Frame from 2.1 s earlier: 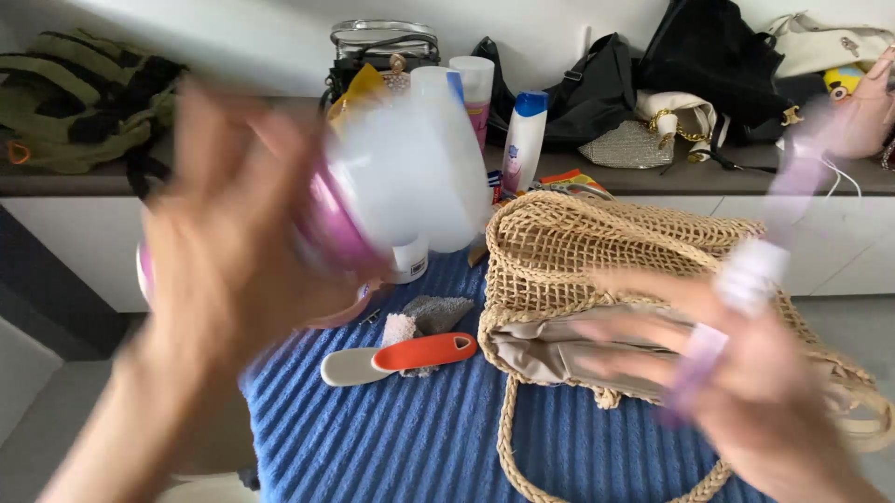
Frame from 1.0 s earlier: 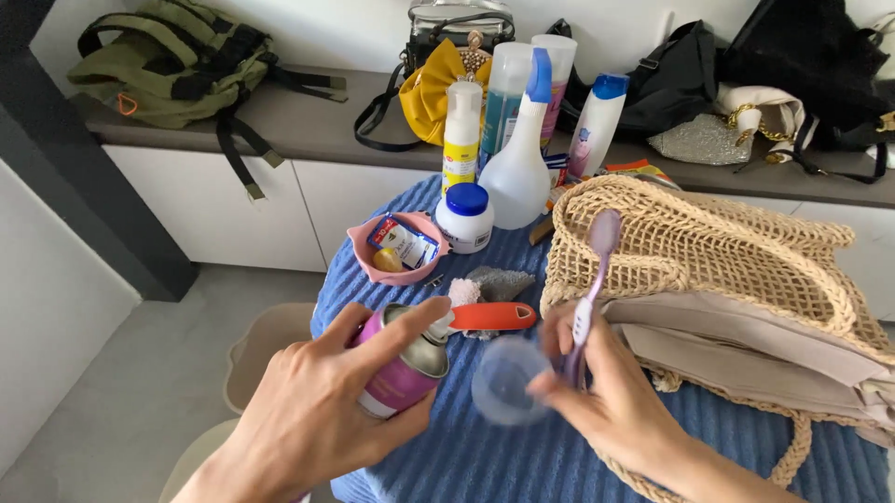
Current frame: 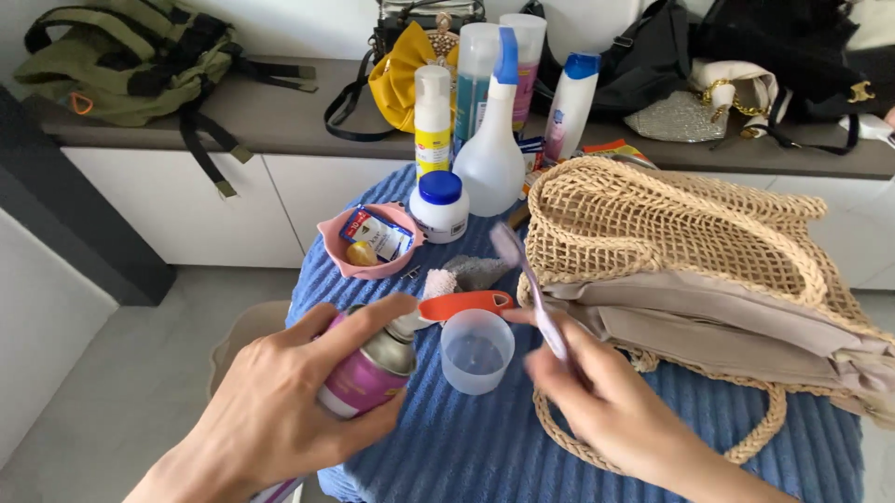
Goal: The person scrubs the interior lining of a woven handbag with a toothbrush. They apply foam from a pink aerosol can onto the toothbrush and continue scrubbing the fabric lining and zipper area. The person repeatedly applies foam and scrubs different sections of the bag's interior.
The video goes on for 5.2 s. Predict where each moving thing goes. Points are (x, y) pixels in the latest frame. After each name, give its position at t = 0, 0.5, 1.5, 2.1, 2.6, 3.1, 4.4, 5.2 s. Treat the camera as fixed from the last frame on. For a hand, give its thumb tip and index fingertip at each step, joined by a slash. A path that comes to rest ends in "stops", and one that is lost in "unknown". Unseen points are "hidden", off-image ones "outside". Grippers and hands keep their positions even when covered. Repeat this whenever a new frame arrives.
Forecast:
pink aerosol can: (340, 398) (369, 400) (377, 410) (325, 408) (337, 410) (343, 403) (375, 140) (395, 150)
purple toothbrush: (545, 321) (548, 406) (558, 410) (567, 380) (555, 384) (597, 359) hidden (611, 279)
left hand: (400, 399)/(413, 297) (435, 396)/(470, 305) (449, 391)/(462, 288) (371, 370)/(379, 284) (430, 379)/(405, 297) (442, 381)/(406, 282) (389, 146)/(374, 106) (455, 149)/(466, 110)
right hand: (523, 374)/(502, 319) (558, 406)/(505, 374) (559, 401)/(507, 370) (574, 381)/(520, 344) (562, 380)/(504, 348) (612, 363)/(545, 321) unknown

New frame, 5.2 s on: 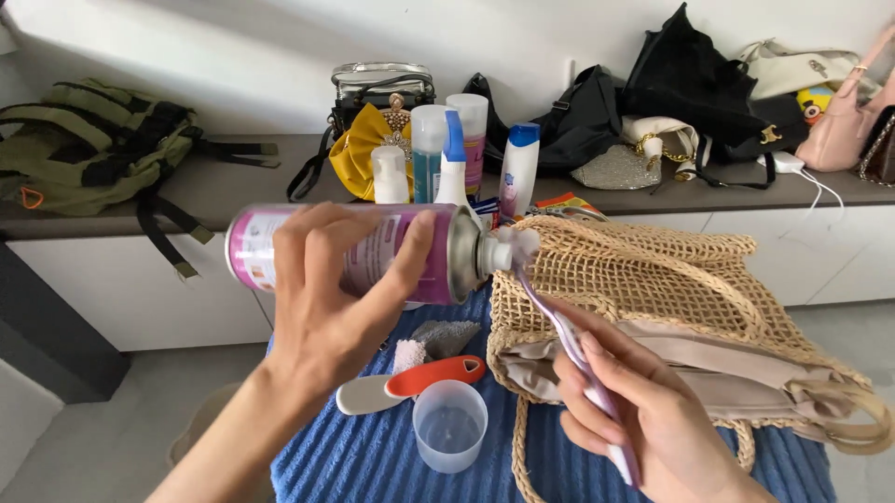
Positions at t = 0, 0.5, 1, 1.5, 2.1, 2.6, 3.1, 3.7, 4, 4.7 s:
pink aerosol can: (357, 253) (374, 290) (365, 283) (357, 282) (388, 288) (406, 322) (375, 306) (290, 212) (313, 203) (395, 231)
purple toothbrush: (573, 352) (519, 310) (487, 322) (493, 342) (539, 314) (527, 315) (525, 326) (706, 286) (799, 324) (871, 488)
left hand: (415, 242)/(420, 217) (416, 270)/(398, 237) (386, 241)/(392, 229) (380, 237)/(399, 234) (430, 298)/(358, 225) (447, 333)/(408, 242) (419, 320)/(362, 216) (327, 216)/(269, 149) (333, 213)/(294, 167) unknown
right hand: (586, 353)/(544, 302) (514, 354)/(515, 257) (454, 379)/(495, 258) (473, 397)/(491, 281) (551, 331)/(512, 254) (530, 324)/(502, 255) (526, 347)/(487, 284) (721, 310)/(669, 250) (826, 351)/(770, 280) outside/(858, 451)

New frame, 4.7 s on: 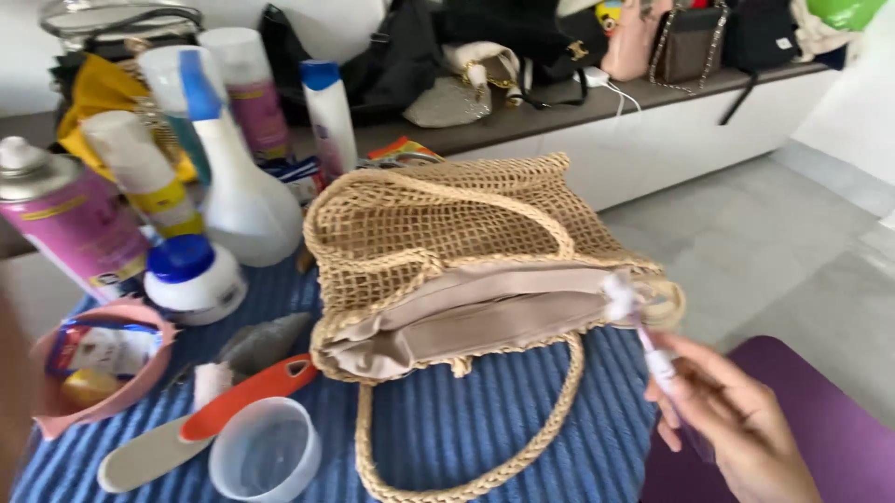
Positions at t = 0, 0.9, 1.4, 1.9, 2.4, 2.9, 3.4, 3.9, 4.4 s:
purple toothbrush: (660, 366) (629, 337) (644, 326) (550, 286) (537, 261) (555, 248) (585, 260) (525, 276) (655, 343)
right hand: (673, 386)/(650, 336) (649, 361)/(623, 325) (655, 348)/(650, 310) (585, 285)/(545, 281) (588, 260)/(535, 258) (609, 261)/(548, 251) (628, 280)/(578, 261) (544, 280)/(515, 273) (678, 375)/(648, 334)

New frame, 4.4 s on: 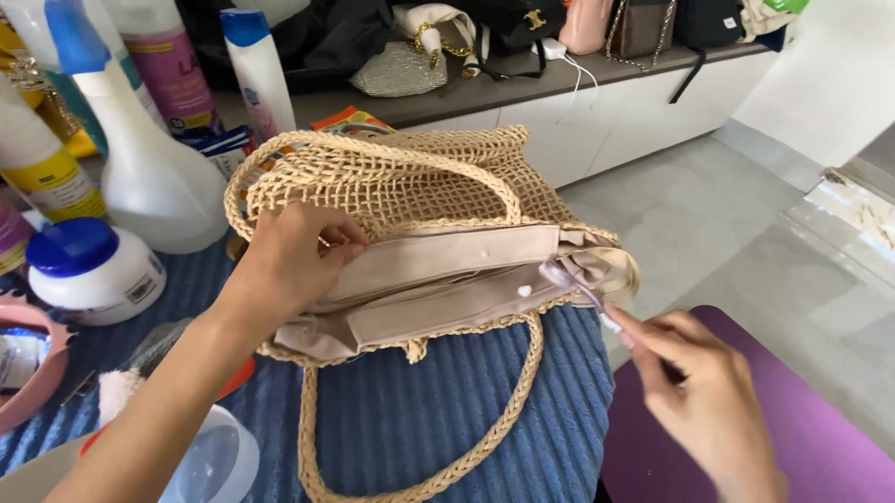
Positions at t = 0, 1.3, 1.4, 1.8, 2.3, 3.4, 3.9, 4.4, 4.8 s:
purple toothbrush: (610, 319) (563, 333) (597, 312) (570, 323) (564, 323) (574, 329) (529, 353) (530, 349) (571, 315)
left hand: (355, 249)/(364, 252) (351, 251)/(362, 250) (356, 252)/(363, 250) (341, 271)/(367, 252) (340, 270)/(362, 255) (360, 355)/(370, 253) (364, 363)/(366, 259) stops
right hand: (632, 350)/(604, 310) (609, 381)/(567, 320) (619, 360)/(592, 315) (600, 366)/(584, 330) (608, 365)/(581, 344) (606, 387)/(571, 325) (537, 356)/(583, 413) (614, 352)/(578, 300) (592, 381)/(563, 341)

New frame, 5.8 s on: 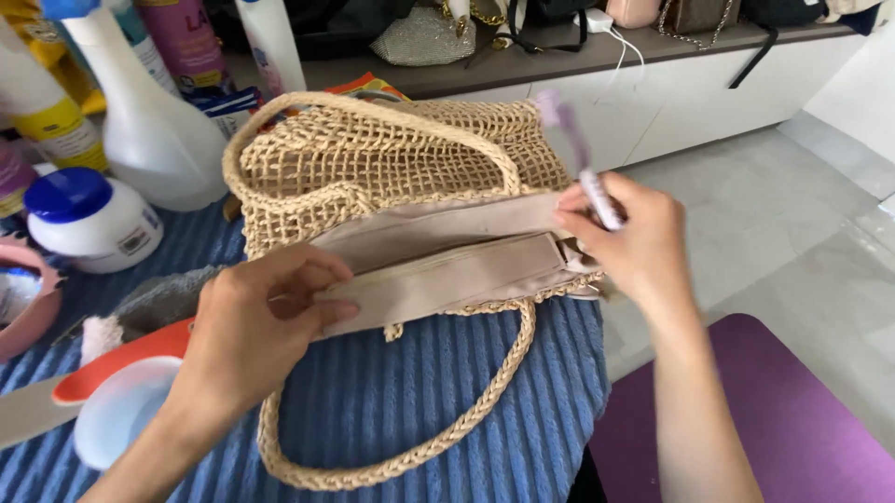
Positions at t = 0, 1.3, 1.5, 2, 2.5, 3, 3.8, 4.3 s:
purple toothbrush: (590, 182) (662, 281) (658, 272) (648, 330) (585, 305) (566, 323) (571, 313) (565, 360)
woven straw handbag: (413, 217) (405, 224) (402, 222) (401, 227) (395, 224) (399, 224) stops
left hand: (341, 313)/(345, 287) (330, 324)/(336, 306) (329, 341)/(369, 286) (516, 358)/(507, 307) (532, 373)/(524, 305) (539, 378)/(520, 307) (540, 380)/(503, 313) (493, 335)/(484, 332)
right hand: (558, 221)/(566, 203) (665, 291)/(646, 281) (633, 286)/(617, 279) (657, 362)/(642, 301) (636, 394)/(591, 300) (602, 406)/(574, 314) (616, 386)/(570, 303) (610, 403)/(574, 309)

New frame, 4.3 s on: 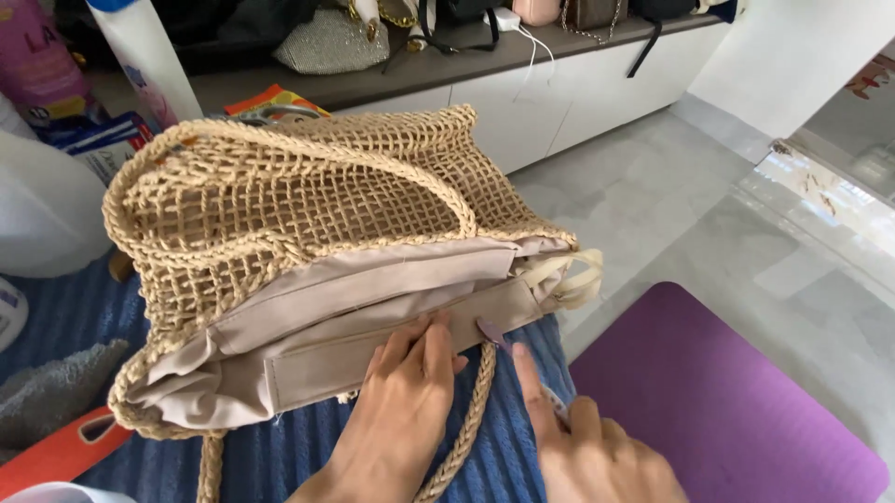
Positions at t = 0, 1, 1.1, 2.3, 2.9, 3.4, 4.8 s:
purple toothbrush: (529, 374) (524, 315) (523, 323) (514, 348) (526, 352) (524, 365) (326, 291)
woven straw handbag: (336, 258) (334, 249) (334, 250) (338, 257) (336, 253) (339, 257) (357, 245)
left hand: (453, 361)/(443, 359) (440, 389)/(436, 389) (456, 383)/(434, 386) (465, 383)/(438, 381) (464, 383)/(440, 376) (465, 383)/(438, 380) (205, 313)/(252, 274)
right hand: (578, 410)/(531, 321) (588, 390)/(528, 293) (563, 405)/(518, 314) (580, 429)/(529, 313) (573, 439)/(533, 334) (592, 442)/(537, 333) (399, 282)/(314, 271)

